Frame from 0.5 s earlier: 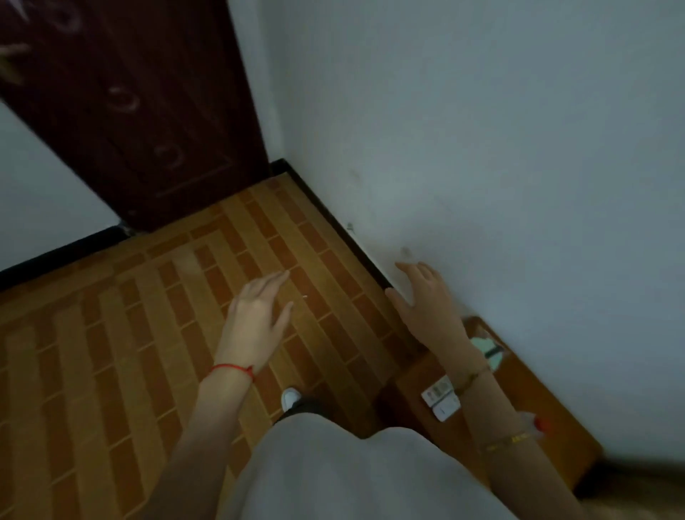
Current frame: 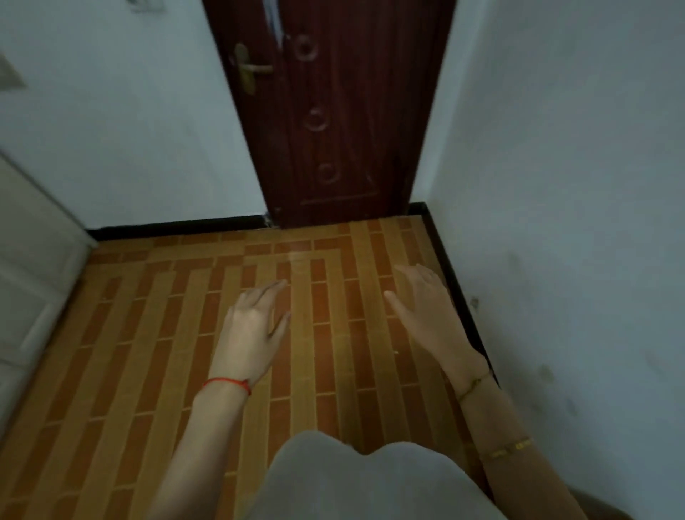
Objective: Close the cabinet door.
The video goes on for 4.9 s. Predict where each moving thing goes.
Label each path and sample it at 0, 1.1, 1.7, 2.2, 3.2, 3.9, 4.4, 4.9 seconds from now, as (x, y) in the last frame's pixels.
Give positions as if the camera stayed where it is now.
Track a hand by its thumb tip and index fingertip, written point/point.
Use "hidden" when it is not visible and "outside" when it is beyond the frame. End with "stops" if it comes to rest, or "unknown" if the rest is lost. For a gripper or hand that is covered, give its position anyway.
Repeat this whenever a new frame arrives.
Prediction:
left hand: (286, 316)/(282, 281) (132, 173)/(110, 160) (28, 120)/(9, 112) outside outside outside outside outside
right hand: (386, 289)/(396, 259) (184, 132)/(179, 122) (83, 94)/(79, 86) (40, 79)/(37, 74) outside outside outside outside

